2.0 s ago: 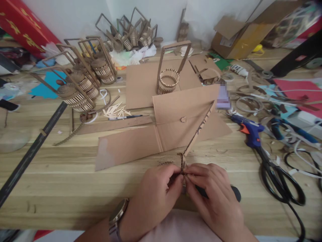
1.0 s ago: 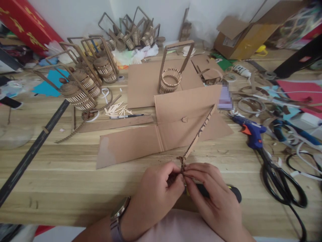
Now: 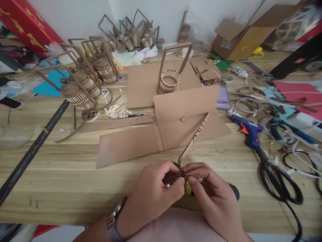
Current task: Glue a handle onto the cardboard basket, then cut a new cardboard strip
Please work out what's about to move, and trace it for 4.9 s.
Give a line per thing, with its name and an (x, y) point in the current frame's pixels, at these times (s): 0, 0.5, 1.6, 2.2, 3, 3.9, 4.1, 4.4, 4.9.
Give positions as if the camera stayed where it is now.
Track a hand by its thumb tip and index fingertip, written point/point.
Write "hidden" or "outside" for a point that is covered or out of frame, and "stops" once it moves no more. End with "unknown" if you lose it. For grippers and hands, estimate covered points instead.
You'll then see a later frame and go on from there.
corrugated cardboard strip: (186, 151) (186, 154) (187, 154) (187, 151) (190, 157) (188, 155) (189, 158) (190, 157) (191, 155)
left hand: (179, 179)/(182, 183) (177, 178)/(179, 181) (176, 173)/(184, 181) (177, 173)/(183, 180) (178, 176)/(185, 182) (181, 176)/(184, 185) (180, 179)/(184, 190) (178, 175)/(184, 182) (179, 177)/(187, 180)
right hand: (190, 174)/(187, 180) (187, 175)/(184, 179) (192, 175)/(188, 176) (188, 174)/(184, 175) (190, 174)/(189, 174) (195, 181)/(184, 176) (192, 179)/(184, 178) (194, 168)/(192, 171) (190, 171)/(189, 175)

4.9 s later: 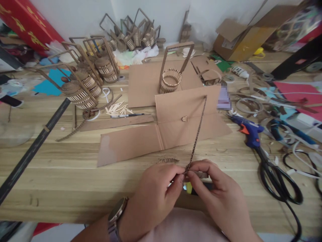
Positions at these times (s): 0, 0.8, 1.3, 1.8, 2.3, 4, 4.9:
corrugated cardboard strip: (192, 155) (181, 147) (182, 146) (184, 146) (179, 145) (187, 148) (185, 148)
black-handled scissors: (275, 176) (275, 176) (275, 176) (275, 176) (275, 176) hidden (206, 186)
left hand: (180, 176)/(187, 178) (181, 172)/(180, 174) (178, 172)/(180, 177) (178, 171)/(178, 174) (176, 162)/(172, 164) (180, 157)/(177, 155) (178, 158)/(175, 155)
right hand: (190, 170)/(189, 174) (183, 167)/(184, 170) (182, 168)/(182, 170) (183, 167)/(182, 169) (216, 161)/(213, 156) unknown

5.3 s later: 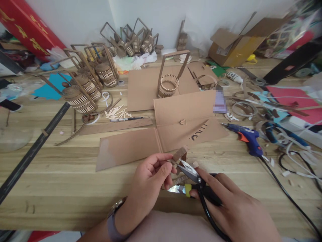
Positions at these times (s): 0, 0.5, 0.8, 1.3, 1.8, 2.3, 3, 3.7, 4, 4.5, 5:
black-handled scissors: (204, 188) (203, 188) (201, 189) (198, 189) (210, 196) (222, 163) stops
left hand: (176, 161)/(173, 158) (176, 162)/(176, 162) (174, 161)/(172, 183) (175, 163)/(170, 184) (173, 165)/(168, 182) (173, 164)/(173, 175) (179, 168)/(179, 178) (177, 173)/(181, 179) (177, 172)/(180, 179) (175, 172)/(178, 182) (177, 171)/(182, 176)
right hand: (199, 190)/(193, 167) (200, 190)/(194, 169) (203, 190)/(193, 170) (192, 188)/(185, 174) (195, 195)/(187, 183) (217, 166)/(212, 152) (185, 171)/(181, 169) (187, 171)/(185, 179) (189, 170)/(187, 177) (186, 173)/(183, 178) (187, 174)/(183, 179)

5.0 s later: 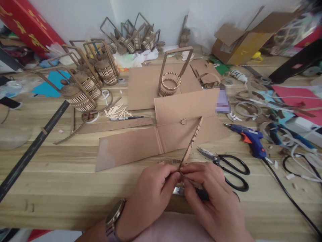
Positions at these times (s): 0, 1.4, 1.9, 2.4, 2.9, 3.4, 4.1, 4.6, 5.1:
corrugated cardboard strip: (185, 158) (187, 159) (187, 160) (188, 155) (188, 153) (187, 156) (190, 153) (190, 158) (189, 159)
left hand: (177, 173)/(183, 178) (178, 173)/(185, 181) (179, 173)/(183, 188) (179, 180)/(188, 190) (178, 179)/(182, 192) (177, 175)/(183, 189) (180, 181)/(182, 197) (180, 180)/(184, 189) (181, 181)/(186, 190)
right hand: (188, 177)/(183, 182) (193, 174)/(192, 178) (187, 175)/(183, 172) (195, 186)/(178, 175) (193, 181)/(178, 175) (190, 173)/(181, 171) (193, 180)/(180, 179) (192, 170)/(190, 177) (190, 175)/(187, 179)

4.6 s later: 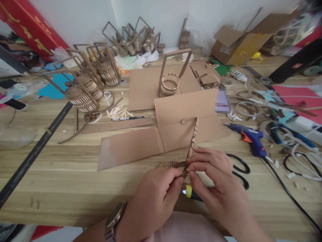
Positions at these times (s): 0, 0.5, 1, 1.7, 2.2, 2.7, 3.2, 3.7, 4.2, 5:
right hand: (191, 167)/(189, 174) (189, 172)/(187, 176) (189, 173)/(185, 174) (191, 171)/(188, 177) (192, 173)/(187, 170) (191, 174)/(179, 175) (191, 177)/(179, 177) (190, 174)/(181, 174) (191, 174)/(182, 175) (189, 169)/(188, 178)

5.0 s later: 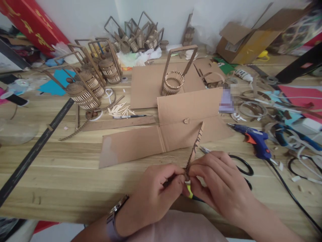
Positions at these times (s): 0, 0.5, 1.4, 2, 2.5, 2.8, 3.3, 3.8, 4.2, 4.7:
corrugated cardboard strip: (190, 161) (188, 159) (187, 161) (186, 157) (177, 151) (175, 150) (171, 149) (178, 160) stops
black and yellow utility knife: (194, 194) (194, 194) (194, 194) (194, 194) (194, 194) (198, 195) (220, 191) (197, 193) (194, 186) (193, 185)
left hand: (182, 176)/(190, 190) (180, 173)/(185, 181) (182, 174)/(184, 185) (179, 169)/(182, 179) (172, 156)/(168, 169) (169, 155)/(165, 169) (163, 154)/(160, 168) (171, 163)/(168, 175) stops
right hand: (192, 170)/(191, 179) (191, 173)/(186, 166) (190, 173)/(189, 180) (183, 174)/(184, 179) (200, 179)/(199, 170) (191, 193)/(186, 183) (207, 185)/(201, 157) (192, 185)/(180, 171) (192, 181)/(178, 170) (192, 181)/(179, 171)

